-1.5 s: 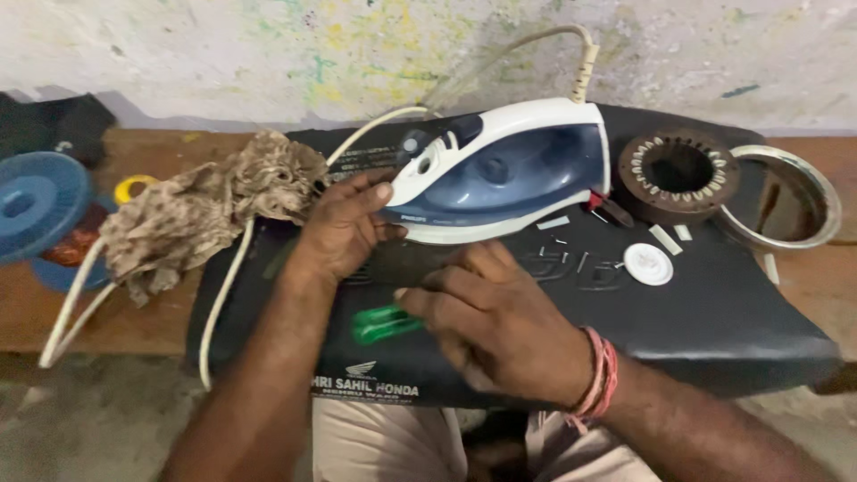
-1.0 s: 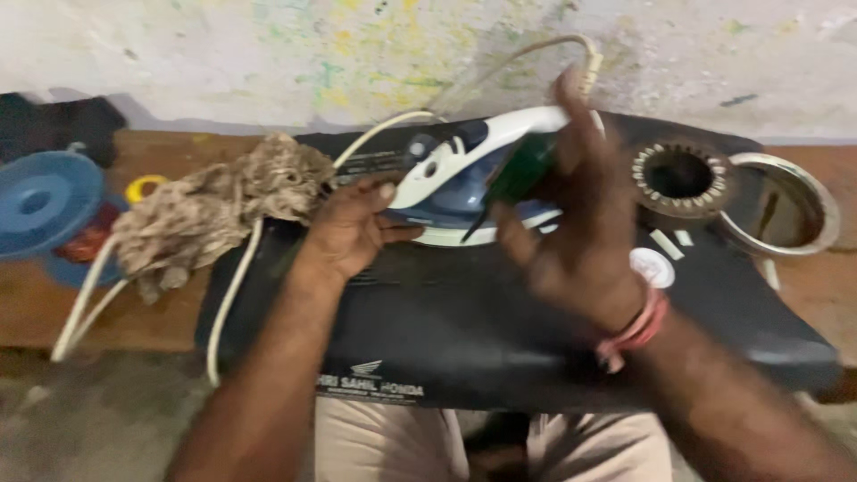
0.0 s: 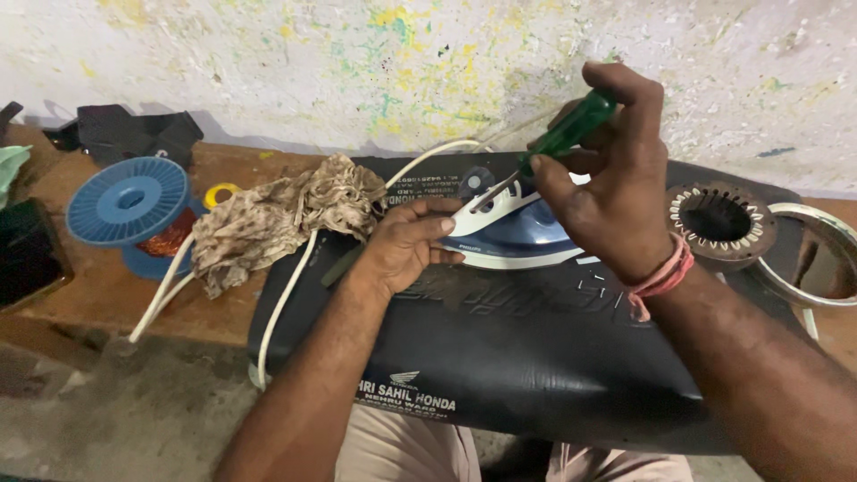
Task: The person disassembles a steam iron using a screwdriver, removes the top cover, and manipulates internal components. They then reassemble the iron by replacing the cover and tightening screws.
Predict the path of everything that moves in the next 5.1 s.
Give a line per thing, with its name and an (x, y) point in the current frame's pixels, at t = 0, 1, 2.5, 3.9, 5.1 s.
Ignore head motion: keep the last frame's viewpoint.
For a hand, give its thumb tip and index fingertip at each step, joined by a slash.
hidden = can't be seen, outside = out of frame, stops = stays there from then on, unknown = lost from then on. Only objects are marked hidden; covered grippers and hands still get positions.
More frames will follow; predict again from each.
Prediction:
green-handled screwdriver: (546, 147) (521, 169) (523, 154) (571, 194) (522, 145)
blue and white iron top cover: (520, 218) (548, 217) (557, 213) (550, 223) (556, 222)
white iron base with soleplate: (520, 258) (544, 259) (549, 258) (545, 260) (551, 258)
right hand: (540, 157)/(594, 81) (544, 169)/(537, 149) (536, 112)/(549, 102) (606, 197)/(620, 178) (516, 161)/(502, 104)

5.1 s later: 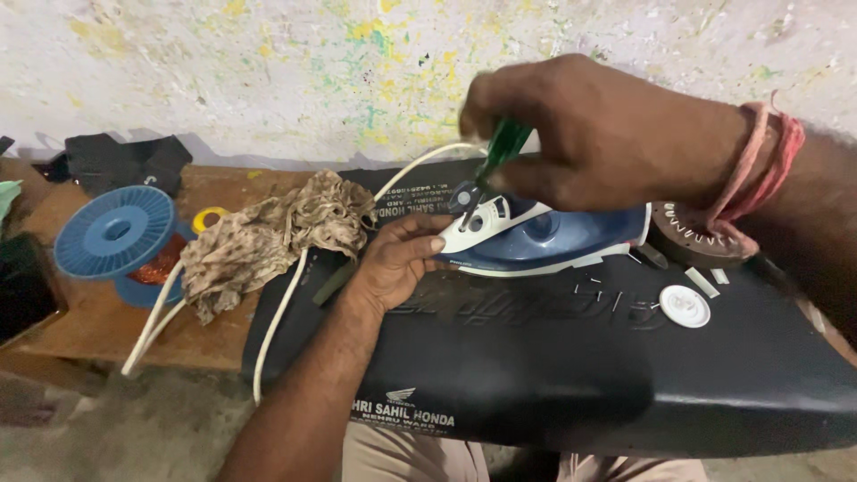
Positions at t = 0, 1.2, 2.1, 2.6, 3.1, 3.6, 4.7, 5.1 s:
green-handled screwdriver: (495, 161) (511, 155) (500, 180) (568, 314) (522, 329) stops
blue and white iron top cover: (542, 230) (541, 232) (540, 233) (547, 221) (539, 221) (534, 200) stops
left hand: (436, 241)/(448, 224) (435, 243)/(445, 223) (435, 242)/(445, 224) (436, 242)/(446, 222) (467, 257)/(450, 214) (457, 257)/(433, 213) (448, 255)/(433, 207) (450, 260)/(428, 210)
right hand: (486, 181)/(467, 125) (499, 173)/(491, 120) (509, 160)/(504, 146) (607, 341)/(601, 308) (627, 250)/(654, 217) (619, 196)/(632, 208) (641, 274)/(645, 269) (624, 272)/(650, 276)

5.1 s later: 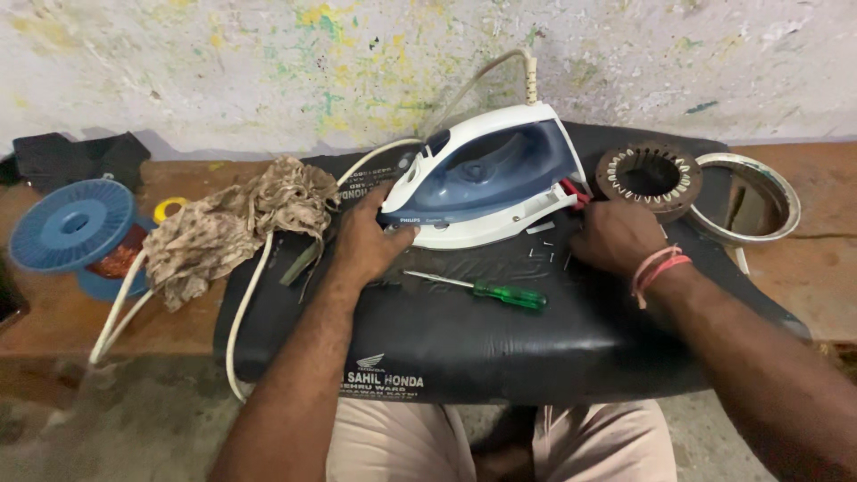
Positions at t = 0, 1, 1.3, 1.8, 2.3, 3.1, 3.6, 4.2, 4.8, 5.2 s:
blue and white iron top cover: (482, 167) (462, 167) (471, 162) (509, 137) (561, 95) (566, 88) (567, 86) (574, 86) stops
white iron base with soleplate: (489, 228) (439, 198) stops
small metal pin: hidden (391, 207) (361, 188) (400, 184) hidden hidden hidden hidden hidden hidden
left hand: (412, 231)/(388, 184) (384, 208)/(383, 202) (360, 196)/(355, 193) (395, 190)/(392, 183) (525, 101)/(519, 89) (527, 106)/(524, 96) (534, 105)/(527, 92) (545, 96)/(539, 85) (551, 103)/(543, 90) (550, 101)/(540, 94)
right hand: (575, 231)/(598, 233) (461, 173)/(456, 150) (458, 149)/(430, 124) (543, 116)/(537, 77) (575, 65)/(579, 44) (572, 67)/(578, 43) (578, 68)/(581, 41) stops

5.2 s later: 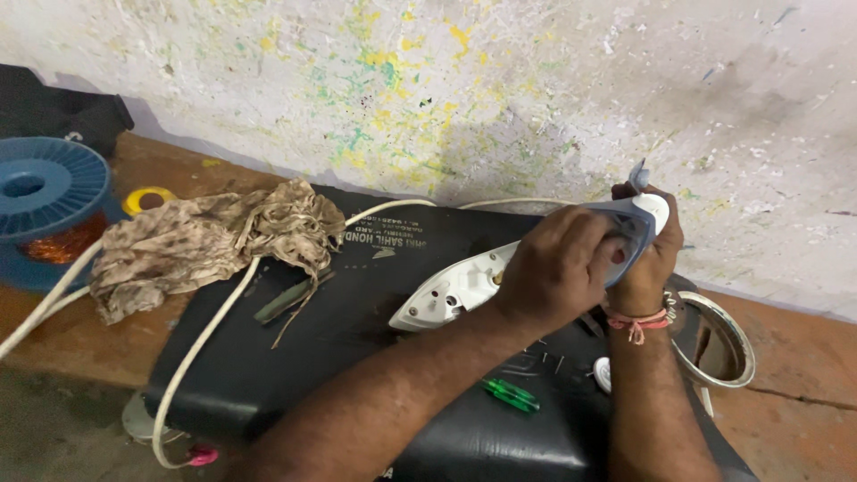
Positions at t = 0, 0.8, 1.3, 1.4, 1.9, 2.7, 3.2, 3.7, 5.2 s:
blue and white iron top cover: (627, 230) (621, 232) (615, 237) (612, 237) (594, 253) (522, 281) (522, 283) (523, 284) (518, 274)
left hand: (613, 244)/(607, 236) (611, 238)/(609, 229) (606, 241)/(595, 240) (600, 239)/(588, 236) (552, 274)/(553, 262) (459, 296)/(458, 291) (457, 300)/(461, 288) (457, 301)/(464, 293) (413, 298)/(413, 289)
right hand: (627, 211)/(635, 192) (623, 211)/(632, 191) (620, 214)/(631, 192) (620, 219)/(630, 194) (621, 255)/(626, 207) (549, 263)/(561, 219) (550, 269)/(561, 221) (549, 268)/(558, 222) (553, 268)/(598, 212)

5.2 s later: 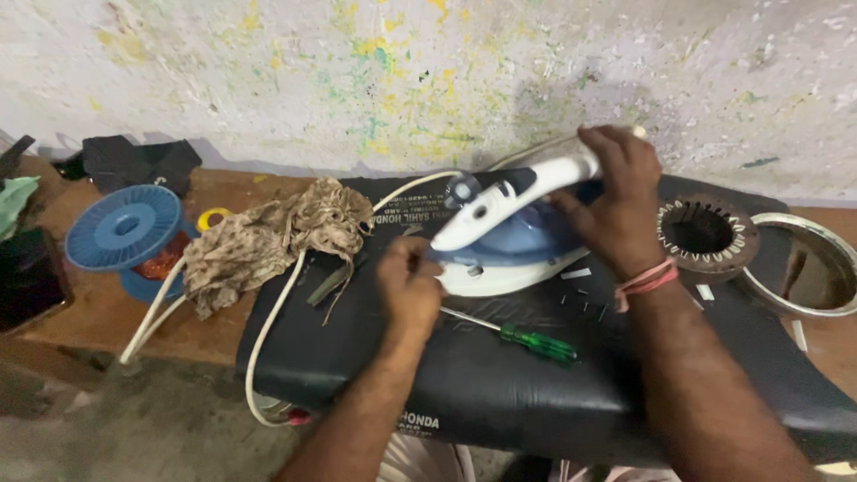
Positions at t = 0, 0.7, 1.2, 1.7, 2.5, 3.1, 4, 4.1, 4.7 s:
blue and white iron top cover: (525, 214) (521, 234) (542, 249) (502, 195) (485, 199) (514, 183) (528, 178) (510, 185) (534, 189)
white iron base with soleplate: (509, 274) (516, 292) (534, 325) (557, 286) stops
small metal pin: hidden (419, 266) (439, 278) hidden hidden hidden hidden hidden (499, 282)
left hand: (436, 259)/(433, 250) (413, 269)/(411, 270) (437, 279)/(435, 280) (419, 225)/(417, 226) (461, 209)/(461, 204) (444, 198)/(453, 190) (454, 213)/(456, 192) (464, 222)/(459, 187) (477, 227)/(455, 171)
right hand: (558, 200)/(585, 131) (575, 218)/(593, 208) (603, 232)/(626, 229) (542, 158)/(586, 175) (533, 133)/(543, 123) (446, 211)/(446, 198) (465, 203)/(456, 168) (476, 239)/(458, 215) (507, 295)/(503, 285)

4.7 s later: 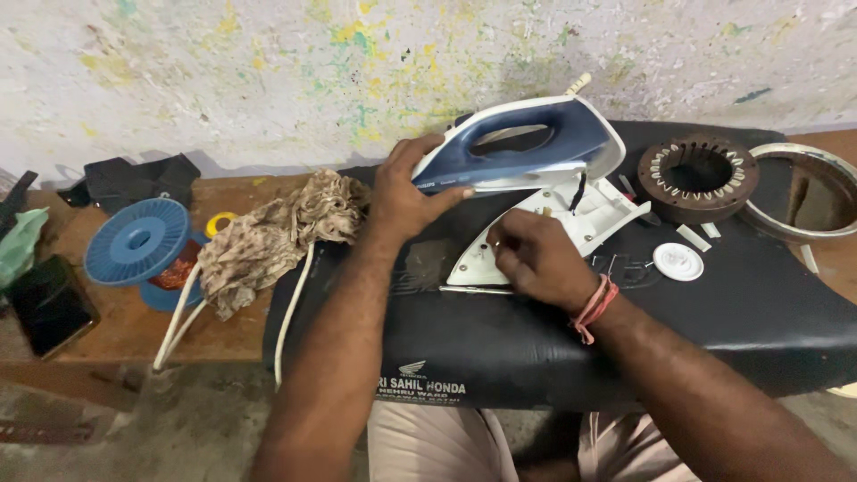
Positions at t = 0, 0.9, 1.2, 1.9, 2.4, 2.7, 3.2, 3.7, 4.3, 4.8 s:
blue and white iron top cover: (520, 147) (496, 151) (485, 161) (482, 157) (476, 159) (472, 160) (478, 157) stops
white iron base with soleplate: (556, 225) (556, 225) (551, 181) (530, 190) stops
small metal pin: (495, 245) (480, 176) (453, 213) hidden hidden hidden hidden hidden hidden hidden
left hand: (467, 194)/(439, 140) (448, 191)/(434, 172) (446, 189)/(430, 182) (434, 188)/(430, 185) stops
right hand: (505, 257)/(499, 247) (484, 174)/(479, 173) (455, 220)/(456, 214) (442, 221)/(439, 224) (436, 225)/(439, 230) (435, 224)/(434, 229) (436, 222)/(435, 229) (438, 224)/(439, 232) (435, 222)/(434, 226) (433, 219)/(433, 219)

